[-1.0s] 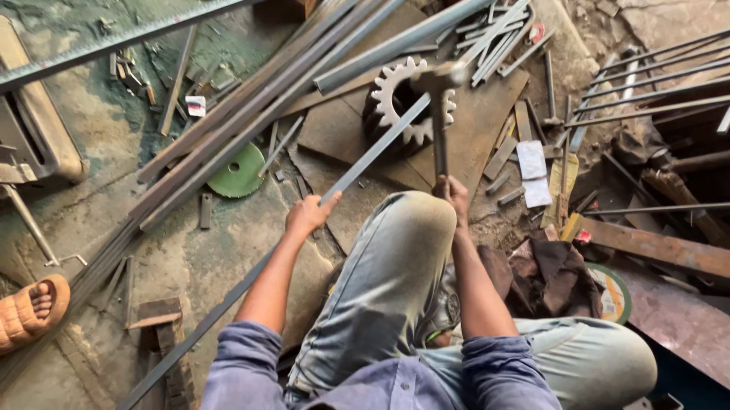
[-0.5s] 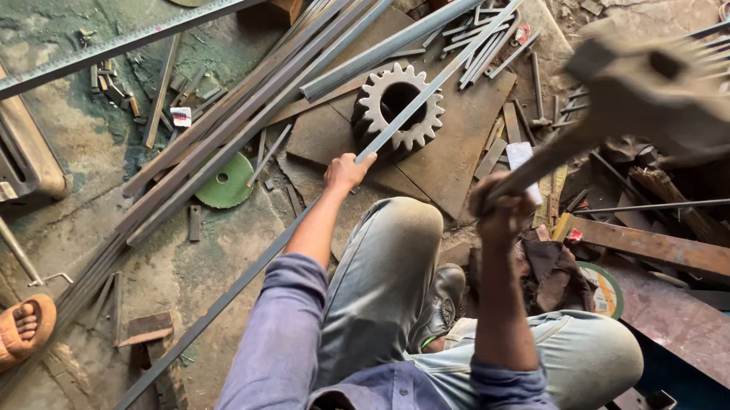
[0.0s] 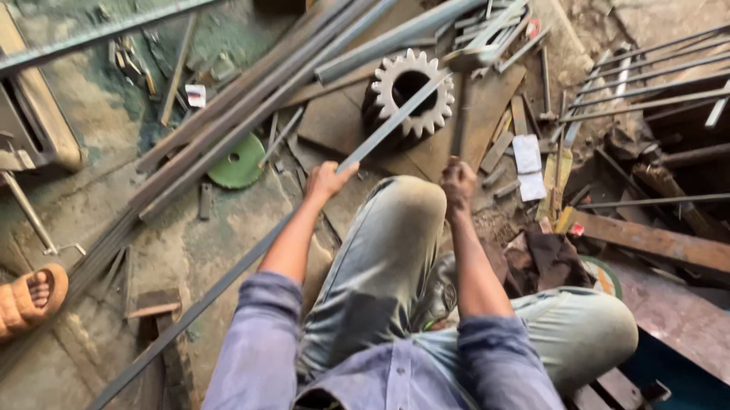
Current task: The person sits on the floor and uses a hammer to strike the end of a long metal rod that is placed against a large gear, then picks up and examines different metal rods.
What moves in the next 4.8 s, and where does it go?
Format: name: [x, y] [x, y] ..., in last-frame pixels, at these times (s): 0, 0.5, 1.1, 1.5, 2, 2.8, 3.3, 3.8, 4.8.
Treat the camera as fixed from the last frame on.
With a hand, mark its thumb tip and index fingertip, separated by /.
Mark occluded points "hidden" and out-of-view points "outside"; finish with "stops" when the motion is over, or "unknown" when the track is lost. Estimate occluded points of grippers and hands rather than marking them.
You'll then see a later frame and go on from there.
hammer with metal handle: [462, 102] [429, 119] [421, 107] [456, 90] [441, 88] [513, 130] [592, 85] [440, 101] [458, 78]
long gray square metal rod: [331, 179] [308, 188] [296, 192] [303, 206] [305, 212] [300, 217] [310, 206] [297, 212] [298, 236]
left hand: [356, 163]/[337, 168] [327, 186]/[310, 199] [285, 215]/[267, 226] [268, 250]/[252, 264] [245, 278]/[230, 288] [294, 247]/[274, 238] [320, 201]/[304, 215] [289, 226]/[275, 239] [237, 295]/[224, 306]
right hand: [454, 156]/[446, 164] [437, 162]/[436, 168] [434, 154]/[435, 171] [471, 153]/[451, 157] [460, 144]/[450, 152] [497, 185]/[471, 197] [531, 160]/[511, 144] [439, 158]/[433, 162] [457, 149]/[444, 159]

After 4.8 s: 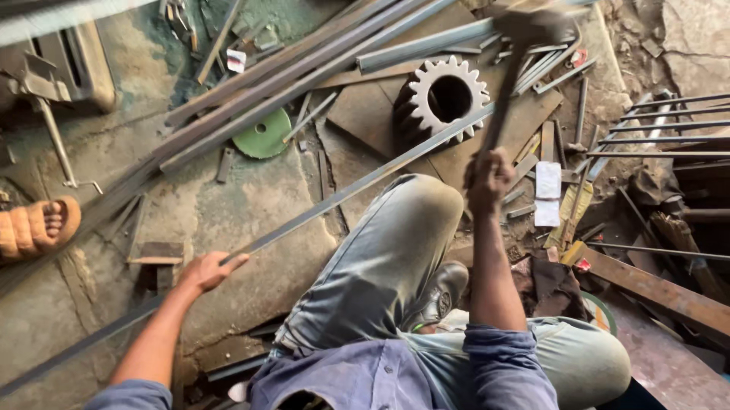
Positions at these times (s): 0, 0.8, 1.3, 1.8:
hammer with metal handle: [509, 82] [478, 155] [459, 209] [449, 209]
long gray square metal rod: [314, 212] [288, 212] [342, 179] [402, 136]
left hand: [246, 255]/[231, 264] [263, 241]/[249, 246] [323, 209]/[310, 198] [339, 216]/[321, 215]
right hand: [492, 153]/[477, 161] [462, 204]/[449, 207] [448, 222]/[431, 225] [444, 214]/[428, 228]

